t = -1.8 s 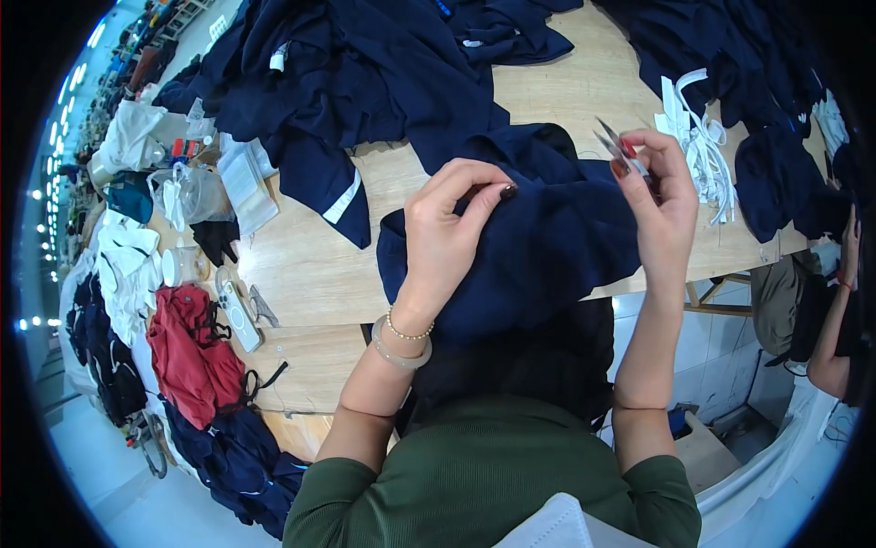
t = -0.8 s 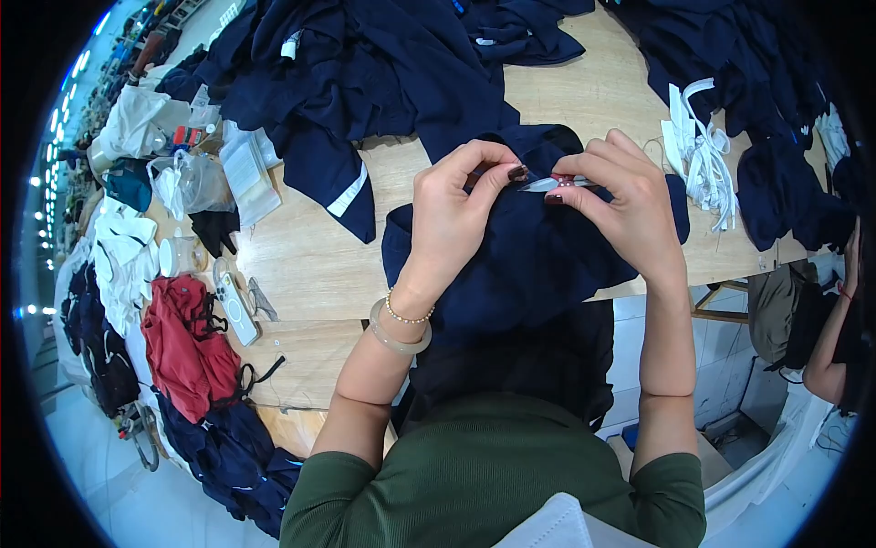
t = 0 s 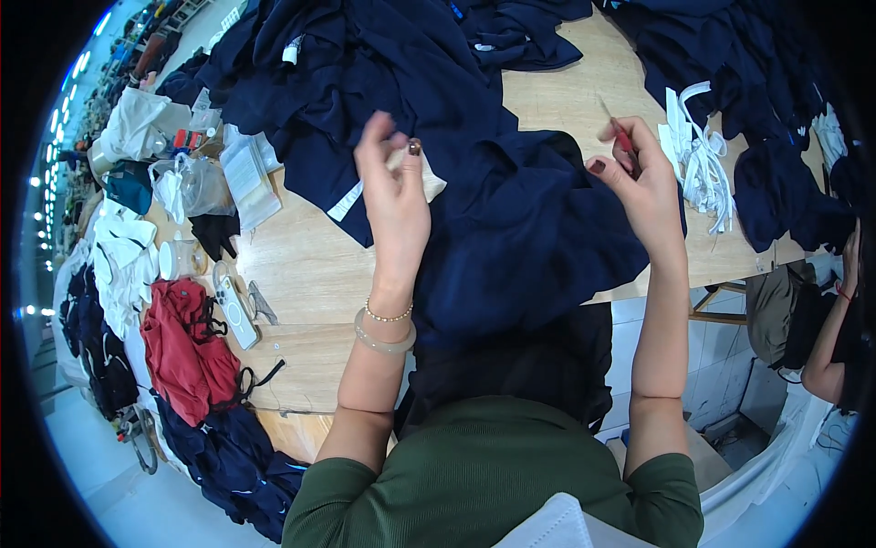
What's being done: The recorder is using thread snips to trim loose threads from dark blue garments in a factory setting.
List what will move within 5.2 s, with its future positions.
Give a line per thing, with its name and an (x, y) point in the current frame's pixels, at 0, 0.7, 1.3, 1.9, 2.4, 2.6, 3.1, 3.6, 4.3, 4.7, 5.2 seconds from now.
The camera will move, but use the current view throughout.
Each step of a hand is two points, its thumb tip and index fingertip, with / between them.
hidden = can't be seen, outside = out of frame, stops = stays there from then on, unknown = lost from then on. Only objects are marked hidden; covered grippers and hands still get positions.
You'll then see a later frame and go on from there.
red-handled thread snips: (623, 138) (561, 152) (571, 191) (567, 189) (555, 176) (559, 174) (538, 195) (619, 168) (610, 179) (549, 225) (639, 182)
navy garment with light blue sticker: (527, 240) (517, 246) (503, 237) (513, 236) (511, 234) (513, 233) (507, 233) stops
left hand: (409, 143)/(402, 120) (470, 230)/(465, 204) (450, 254)/(432, 233) (504, 198)/(503, 193) (434, 148)/(441, 148) (483, 186)/(480, 167) (497, 195)/(491, 159) (494, 194)/(494, 162) (496, 193)/(497, 166) stops
right hand: (593, 148)/(603, 152) (543, 169)/(532, 188) (570, 197)/(560, 194) (554, 193)/(547, 186) (549, 182)/(547, 173) (549, 180)/(548, 172) (526, 199)/(518, 179) (583, 160)/(575, 165) (576, 170)/(567, 174) (532, 210)/(523, 195) (621, 181)/(610, 191)

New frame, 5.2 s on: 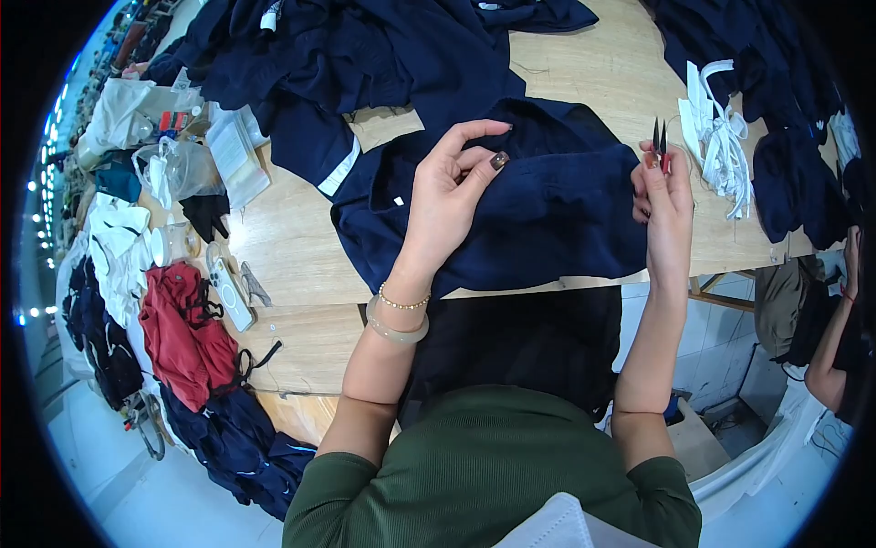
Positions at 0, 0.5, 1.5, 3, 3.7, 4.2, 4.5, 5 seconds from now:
red-handled thread snips: (661, 160) (548, 216) (632, 161) (558, 158) (547, 160) (547, 159) (563, 140) (595, 153)
left hand: (505, 159)/(505, 132) (505, 159)/(504, 130) (504, 163)/(506, 133) (487, 143)/(490, 142) unknown
right hand: (641, 157)/(628, 168) (540, 216)/(530, 227) (615, 162)/(600, 158) (558, 166)/(576, 157) (546, 168)/(566, 161) (548, 166)/(565, 160) (564, 150)/(577, 142) (584, 170)/(569, 149)

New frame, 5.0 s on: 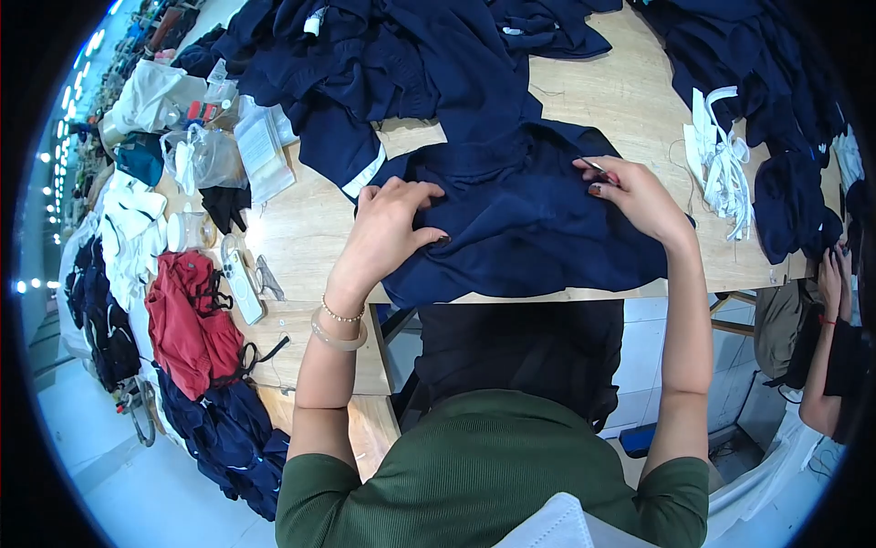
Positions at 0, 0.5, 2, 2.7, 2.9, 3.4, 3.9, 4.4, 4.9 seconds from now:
red-handled thread snips: (604, 174) (639, 246) (588, 221) (600, 190) (577, 210) (554, 208) (633, 172) (606, 204) (564, 206)
left hand: (437, 233)/(439, 198) (377, 218)/(412, 192) (504, 215)/(507, 214) (500, 187)/(493, 188) (504, 183)/(496, 186) (503, 186)/(498, 188) (502, 183)/(499, 188) (500, 182)/(494, 186) (497, 178)/(493, 178)
right hand: (594, 189)/(580, 170) (635, 228)/(616, 198) (565, 212)/(555, 207) (594, 197)/(590, 200) (574, 213)/(577, 219) (547, 212)/(554, 215) (610, 167)/(598, 157) (571, 186)/(566, 192) (531, 205)/(539, 201)

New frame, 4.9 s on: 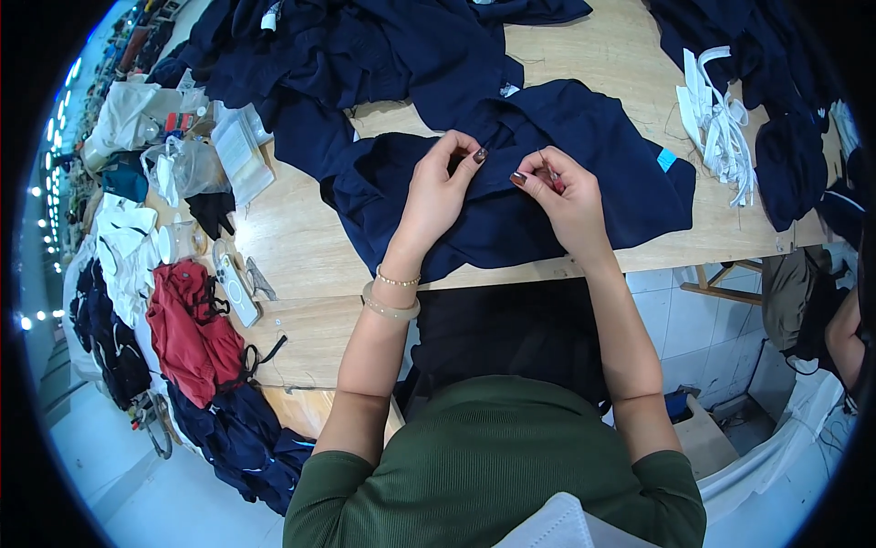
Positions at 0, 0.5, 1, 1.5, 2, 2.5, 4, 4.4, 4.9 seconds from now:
red-handled thread snips: (552, 178) (549, 162) (561, 169) (551, 168) (556, 163) (549, 167) (549, 169) (537, 170) (536, 170)
left hand: (478, 155)/(475, 154) (509, 176)/(511, 166) (499, 162)/(498, 159) (501, 163)/(502, 161) (496, 159)/(497, 158) (496, 158)/(497, 155) (483, 171)/(481, 169) stops
right hand: (517, 179)/(525, 175) (522, 163)/(525, 166) (562, 176)/(568, 163) (552, 174)/(557, 162) (555, 171)/(560, 159) (548, 172)/(553, 160) (549, 178)/(555, 164) (537, 179)/(546, 164) (537, 180)/(544, 165)

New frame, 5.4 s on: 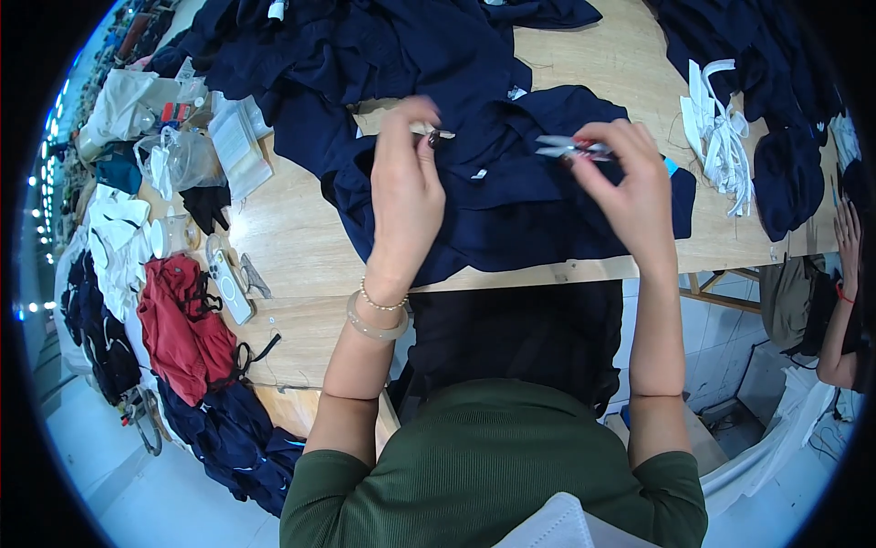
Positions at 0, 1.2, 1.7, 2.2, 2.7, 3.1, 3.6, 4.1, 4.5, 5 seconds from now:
red-handled thread snips: (575, 148) (573, 165) (577, 166) (577, 165) (577, 165) (577, 164) (568, 155) (558, 157) (542, 154) (542, 150)
left hand: (433, 134)/(438, 114) (520, 162)/(511, 154) (506, 154)/(493, 137) (390, 114)/(389, 117) (505, 177)/(496, 163) (496, 167)/(493, 160) (497, 157)/(493, 154) (496, 147)/(492, 146) stops
right hand: (578, 160)/(586, 146) (553, 170)/(554, 164) (556, 168)/(556, 163) (556, 166)/(556, 164) (557, 166)/(556, 163) (555, 165)/(555, 161) (565, 155)/(567, 154) (550, 164)/(570, 153) (533, 164)/(553, 151) (537, 160)/(554, 146)

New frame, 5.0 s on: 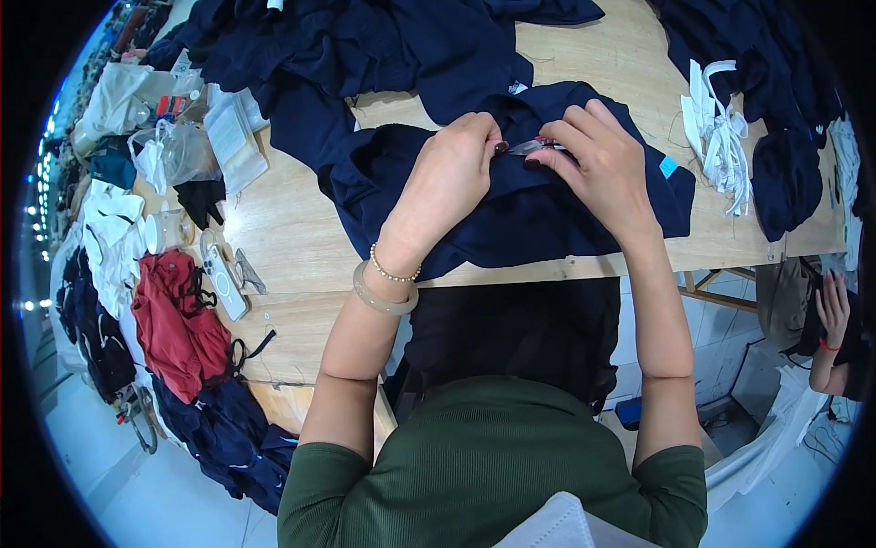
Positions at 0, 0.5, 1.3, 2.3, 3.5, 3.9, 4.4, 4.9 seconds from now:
red-handled thread snips: (542, 145) (543, 146) (554, 152) (541, 147) (536, 141) (564, 119) (546, 146) (550, 149)
left hand: (494, 141)/(490, 140) (477, 136)/(477, 134) (481, 164)/(480, 154) (483, 143)/(482, 141) (481, 134)/(482, 133) (450, 108)/(460, 88) (500, 195)/(494, 130) (505, 198)/(489, 129)
right hand: (537, 155)/(554, 141) (537, 155)/(553, 143) (549, 164)/(561, 146) (536, 155)/(550, 142) (530, 151)/(547, 137) (557, 132)/(572, 121) (541, 160)/(551, 137) (543, 165)/(553, 141)

